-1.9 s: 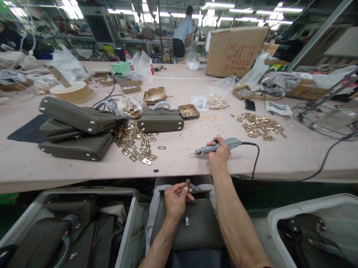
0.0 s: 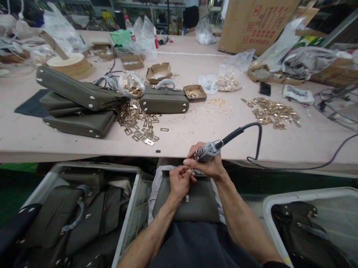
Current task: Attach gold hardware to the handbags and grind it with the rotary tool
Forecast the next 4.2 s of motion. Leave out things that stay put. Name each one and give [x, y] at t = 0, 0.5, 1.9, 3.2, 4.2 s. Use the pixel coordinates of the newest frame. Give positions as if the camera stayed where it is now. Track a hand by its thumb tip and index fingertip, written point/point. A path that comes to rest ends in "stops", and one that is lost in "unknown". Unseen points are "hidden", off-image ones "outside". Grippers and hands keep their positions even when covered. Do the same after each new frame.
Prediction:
gray corded rotary tool: [206, 153] [246, 144] [223, 127] [224, 126] hidden
gold clasp plate: [190, 168] [190, 164] [189, 162] stops
left hand: [193, 169]/[194, 170] [196, 170]/[192, 163] stops
right hand: [187, 164]/[192, 159] [234, 141]/[236, 138] [224, 117]/[227, 121] [223, 117]/[227, 120] unknown

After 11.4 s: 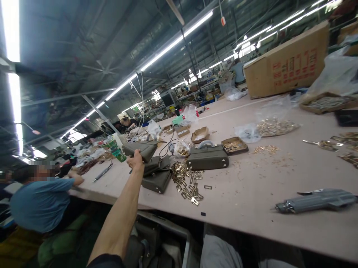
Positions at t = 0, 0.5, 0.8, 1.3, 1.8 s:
olive green handbag: [140, 150] [178, 210] outside outside outside

